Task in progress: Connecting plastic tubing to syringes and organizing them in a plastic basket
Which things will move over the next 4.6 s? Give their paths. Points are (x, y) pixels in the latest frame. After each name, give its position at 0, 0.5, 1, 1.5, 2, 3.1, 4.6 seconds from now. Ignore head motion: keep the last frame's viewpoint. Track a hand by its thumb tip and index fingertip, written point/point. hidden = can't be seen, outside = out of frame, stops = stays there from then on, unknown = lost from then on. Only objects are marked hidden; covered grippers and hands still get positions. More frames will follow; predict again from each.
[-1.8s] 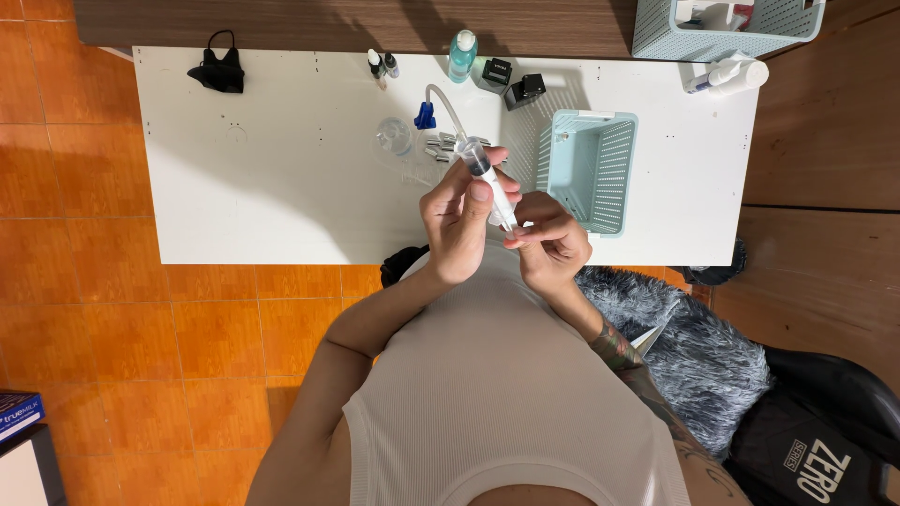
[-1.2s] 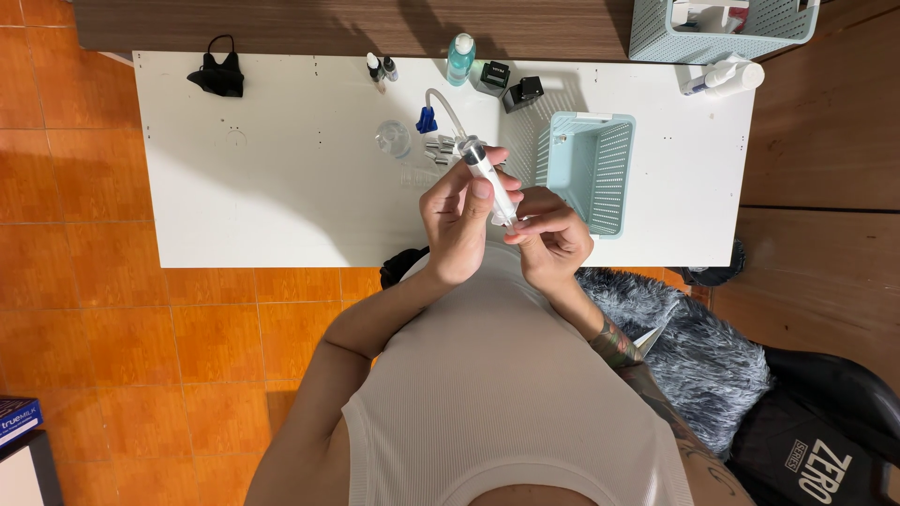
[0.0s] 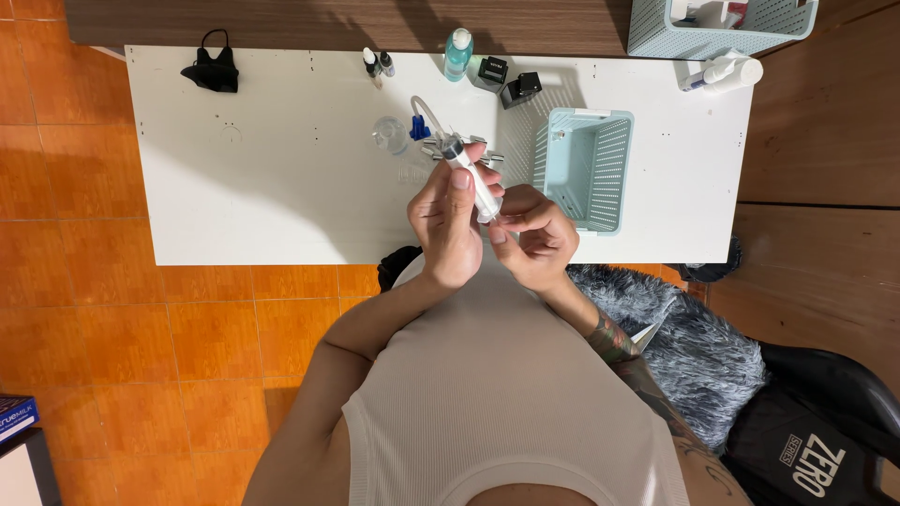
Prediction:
clear plastic syringe: (470, 177) (465, 179) (460, 175) (457, 179) (455, 181) (610, 105) (516, 149)
clear tube with blue connector: (416, 105) (402, 100) (393, 94) (386, 98) (373, 93) hidden (463, 141)
left hand: (462, 177)/(478, 148) (450, 169)/(464, 142) (441, 157)/(456, 131) (428, 152)/(444, 126) (416, 149)/(433, 120) (507, 160)/(513, 150) (438, 108)/(459, 99)
right hand: (491, 229)/(507, 229) (490, 232)/(504, 236) (494, 236)/(507, 239) (494, 239)/(509, 244) (498, 243)/(512, 245) (591, 132)/(598, 53) (484, 174)/(481, 154)

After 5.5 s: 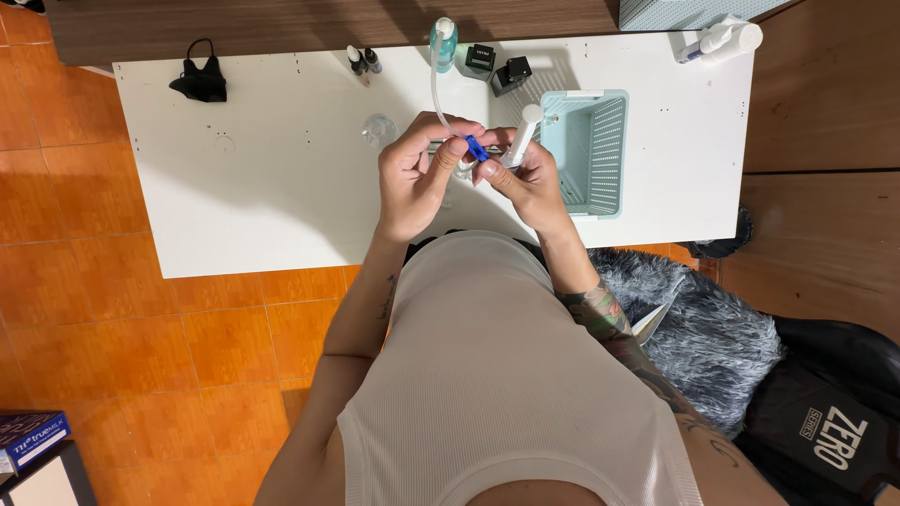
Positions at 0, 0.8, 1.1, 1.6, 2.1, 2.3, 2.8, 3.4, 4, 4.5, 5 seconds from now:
clear plastic syringe: (522, 139) (525, 140) (526, 137) (518, 125) (523, 121) (548, 133) (553, 181) (563, 215) (576, 219) (592, 202) (584, 178)
clear tube with blue connector: (450, 126) (453, 126) (453, 132) (464, 131) (438, 117) (417, 182) (404, 219) (399, 227) stops
small clear glass bottle: hidden hidden hidden hidden (438, 193) (438, 193) (438, 193) (446, 190) (454, 188) (488, 203) (456, 192)
left hand: (458, 139)/(471, 124) (464, 144)/(473, 125) (465, 146)/(473, 128) (475, 146)/(486, 137) (413, 161)/(426, 159) (387, 194)/(397, 195) (392, 223)/(400, 216) (447, 200)/(448, 184) (466, 202)/(463, 187) (492, 196)/(493, 180) (492, 180)/(492, 158)
right hand: (482, 162)/(478, 137) (478, 164)/(477, 145) (478, 162)/(481, 147) (482, 155)/(483, 147) (504, 137)/(492, 123) (532, 143)/(519, 137) (536, 180)/(533, 169) (546, 216)/(551, 194) (611, 255)/(572, 196) (660, 225)/(581, 179) (687, 201)/(564, 153)

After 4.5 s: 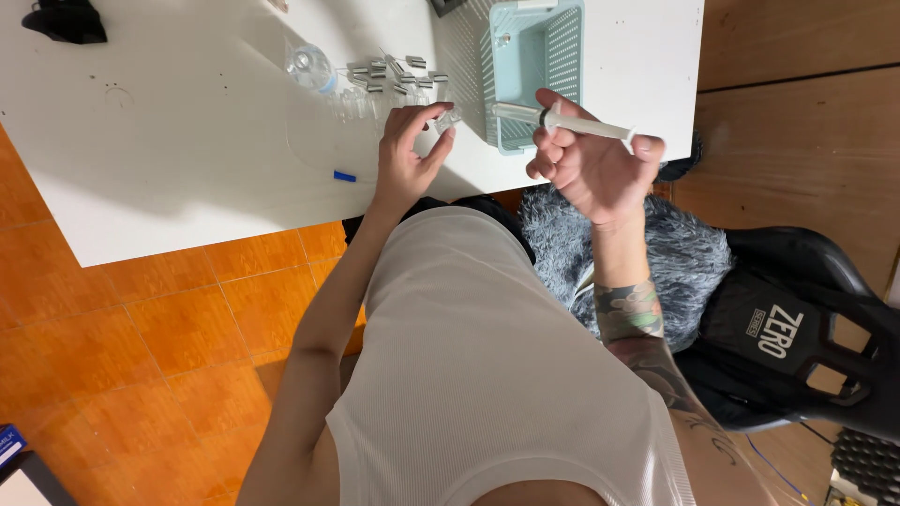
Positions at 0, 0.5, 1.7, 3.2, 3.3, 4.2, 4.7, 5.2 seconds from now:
clear plastic syringe: (560, 122) (521, 88) (483, 9) outside outside outside outside (259, 41)
small clear glass bottle: (444, 122) (400, 93) (367, 51) (354, 40) (351, 37) (350, 39) (330, 104) (328, 118)
left hand: (449, 130)/(447, 111) (446, 107)/(444, 78) (445, 89)/(440, 59) (439, 87)/(439, 58) (439, 87)/(438, 58) (437, 90)/(437, 61) (438, 121)/(436, 93) (440, 131)/(438, 97)
right hand: (635, 139)/(545, 97) (669, 104)/(526, 64) (688, 23)/(527, 31) (640, 5)/(524, 28) (638, 6)/(524, 30) (619, 14)/(520, 29) outside (329, 33)/(302, 39)

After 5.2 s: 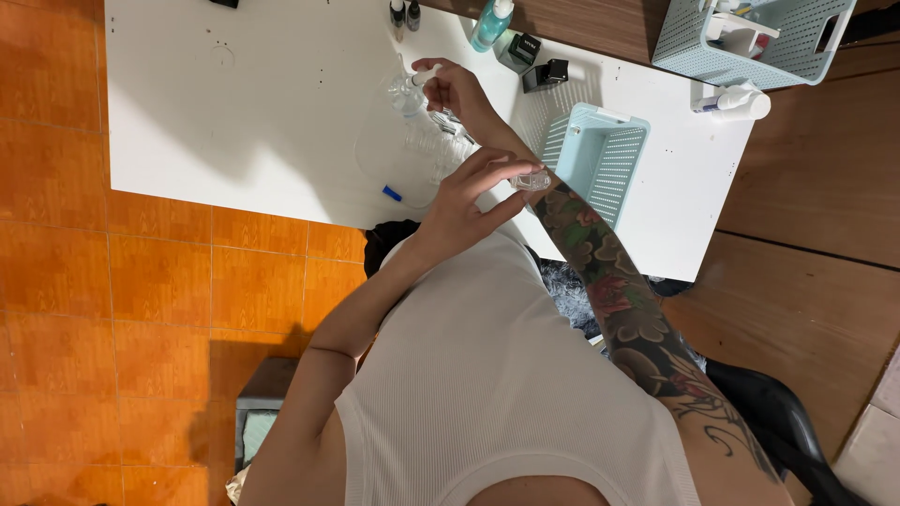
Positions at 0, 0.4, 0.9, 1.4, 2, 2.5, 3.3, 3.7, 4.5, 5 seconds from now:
clear plastic syringe: (423, 77) (419, 84) (418, 84) (417, 85) (483, 183) (488, 190) (507, 196) stops
small clear glass bottle: (530, 180) (536, 177) (539, 174) (543, 173) (472, 164) (435, 175) (455, 174) (542, 188) (603, 220) (611, 232)
silver spray cap: hidden hidden hidden hidden hidden hidden (523, 143) (637, 187) (636, 227) (634, 234)
left hand: (527, 195)/(538, 168) (535, 190)/(547, 162) (538, 187)/(550, 160) (544, 188)/(555, 163) (482, 177)/(475, 152) (443, 186)/(437, 162) (459, 189)/(451, 163) (543, 201)/(544, 178) (604, 233)/(610, 209) (612, 238)/(619, 220)
right hand: (441, 76)/(415, 71) (436, 83)/(411, 78) (432, 79)/(411, 76) (424, 87)/(409, 79) (476, 196)/(471, 179) (485, 196)/(496, 185) (523, 144)/(526, 139) (631, 189)/(637, 176) (669, 223)/(634, 219) (626, 257)/(652, 211)

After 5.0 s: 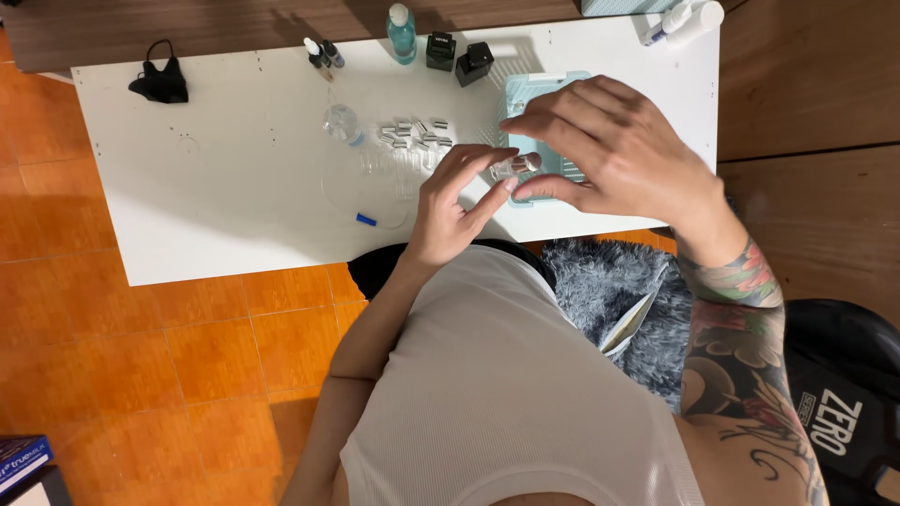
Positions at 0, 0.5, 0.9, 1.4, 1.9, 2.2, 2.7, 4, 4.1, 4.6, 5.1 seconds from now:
clear plastic syringe: (460, 179) (460, 179) (460, 179) (460, 179) (460, 179) (460, 179) (460, 179) (460, 179) (460, 179) (454, 179) (349, 170)
clear tube with blue connector: (375, 224) (375, 224) (375, 224) (375, 224) (375, 224) (375, 224) (375, 224) (362, 214) (354, 220) (345, 191) (321, 157)
small clear glass bottle: (506, 169) (513, 166) (521, 158) (538, 137) (557, 123) (549, 98) (538, 103) (526, 102) stops
silver spray cap: (529, 163) (536, 164) (549, 148) (562, 118) (583, 113) (575, 91) hidden (533, 100) stops
left hand: (509, 175)/(510, 154) (519, 174)/(521, 150) (522, 169)/(525, 145) (542, 148)/(538, 123) (552, 133)/(553, 106) (539, 128)/(532, 82) (407, 174)/(399, 150) (385, 222)/(386, 214) (377, 228)/(378, 216) (345, 201)/(349, 200) (318, 161)/(322, 157)
right hand: (512, 186)/(517, 131) (535, 168)/(535, 146) (536, 161)/(542, 132) (555, 121)/(559, 114) (571, 127)/(573, 89) (557, 96)/(564, 81) (536, 105)/(537, 92) (441, 186)/(457, 188) (437, 186)/(462, 194) (450, 195)/(458, 195) (418, 190)/(429, 167)

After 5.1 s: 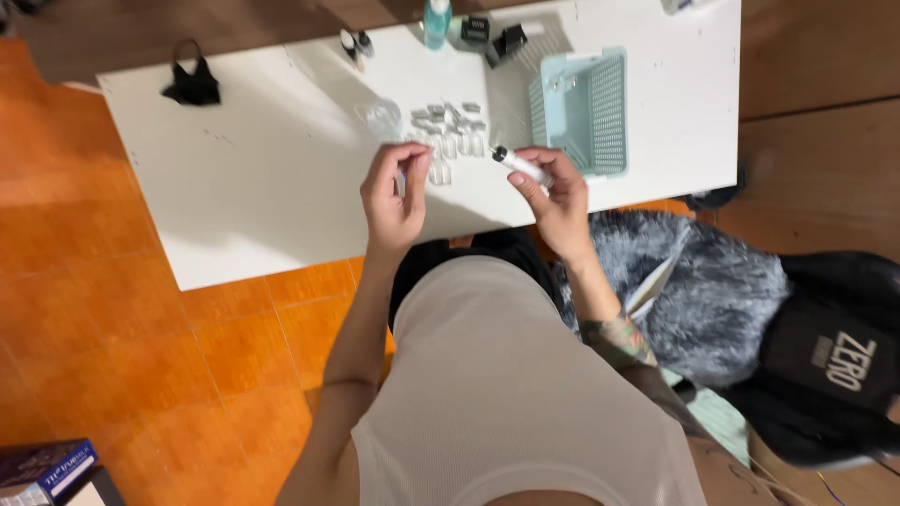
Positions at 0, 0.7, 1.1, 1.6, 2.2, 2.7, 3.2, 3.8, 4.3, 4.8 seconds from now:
clear plastic syringe: (523, 166) (595, 161) (634, 132) (648, 99) (626, 105) (620, 114) (657, 89) (661, 80) (658, 76) (610, 100)
clear tube with blue connector: (426, 150) (509, 152) (532, 132) (539, 116) (537, 121) (537, 125) (522, 107) (520, 92) (513, 83) (510, 114)
left hand: (423, 154)/(426, 150) (498, 155)/(507, 149) (510, 134)/(522, 128) (521, 121)/(530, 113) (523, 122)/(536, 115) (529, 127)/(539, 121) (489, 130)/(511, 98) (488, 127)/(500, 92) (487, 126)/(491, 80) (524, 141)/(516, 120)
right hand: (509, 175)/(516, 152) (549, 164)/(552, 142) (568, 142)/(571, 121) (573, 126)/(575, 106) (573, 130)/(573, 109) (570, 136)/(572, 116) (610, 108)/(617, 83) (615, 98)/(623, 72) (615, 94)/(624, 70) (585, 111)/(572, 91)

